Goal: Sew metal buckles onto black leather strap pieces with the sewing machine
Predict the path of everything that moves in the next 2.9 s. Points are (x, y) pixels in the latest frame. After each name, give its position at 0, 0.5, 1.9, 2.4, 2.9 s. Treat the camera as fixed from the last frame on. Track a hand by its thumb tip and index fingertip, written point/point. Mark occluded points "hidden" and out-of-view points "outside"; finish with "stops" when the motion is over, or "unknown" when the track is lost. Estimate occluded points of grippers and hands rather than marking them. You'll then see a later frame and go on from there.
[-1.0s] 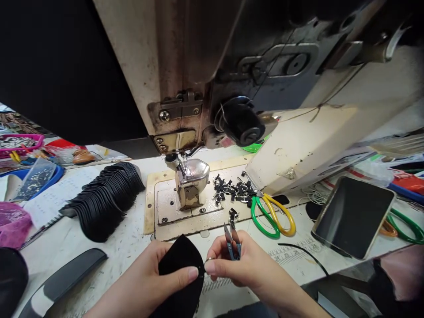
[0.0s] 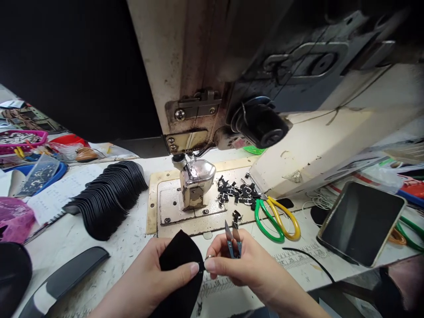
black leather strap piece: (180, 274) (169, 219) hidden (176, 192) (170, 214)
small thread snips: (233, 240) (230, 197) hidden hidden (236, 185)
metal buckle with black tab: (207, 262) (196, 207) hidden hidden (198, 184)
left hand: (204, 261)/(192, 271) (189, 210)/(182, 210) unknown
right hand: (204, 266)/(213, 258) (192, 209)/(200, 208) (191, 173)/(195, 172) (204, 169)/(202, 177) (204, 184)/(202, 182)

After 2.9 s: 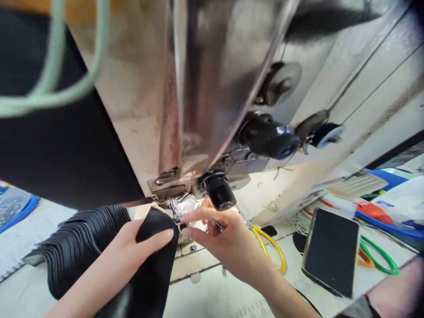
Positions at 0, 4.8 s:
black leather strap piece: (152, 263) (149, 233)
left hand: (174, 228)/(173, 227) (170, 219)/(168, 209)

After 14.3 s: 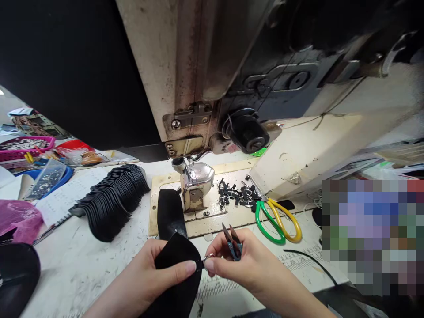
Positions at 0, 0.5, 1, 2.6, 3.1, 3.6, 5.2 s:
black leather strap piece: (178, 276) (177, 273) (171, 241) (175, 190) (175, 190) (170, 202) hidden
small thread snips: (233, 242) (230, 239) (224, 220) hidden hidden hidden (236, 254)
metal buckle with black tab: (206, 261) (204, 259) (198, 236) hidden hidden hidden hidden
left hand: (201, 262)/(188, 275) (198, 259)/(188, 264) (191, 235)/(181, 237) (185, 167)/(189, 171) (187, 166)/(195, 171) (176, 183)/(184, 178) unknown
right hand: (206, 264)/(209, 259) (204, 262)/(209, 265) (196, 238)/(202, 235) (204, 169)/(204, 165) (198, 169)/(197, 166) (200, 163)/(209, 171) (221, 239)/(218, 239)

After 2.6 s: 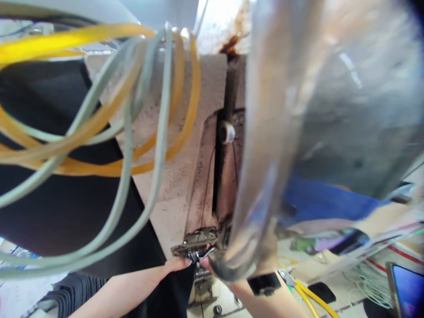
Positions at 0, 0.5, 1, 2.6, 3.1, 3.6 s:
black leather strap piece: (176, 292) (176, 292) (169, 306) hidden hidden outside
small thread snips: hidden hidden hidden outside (242, 296) outside
left hand: (189, 253)/(193, 255) (191, 253)/(199, 255) (177, 270)/(187, 259) unknown
right hand: (210, 258)/(210, 248) (203, 254)/(201, 249) (205, 249)/(216, 262) outside (238, 297)/(230, 298) outside

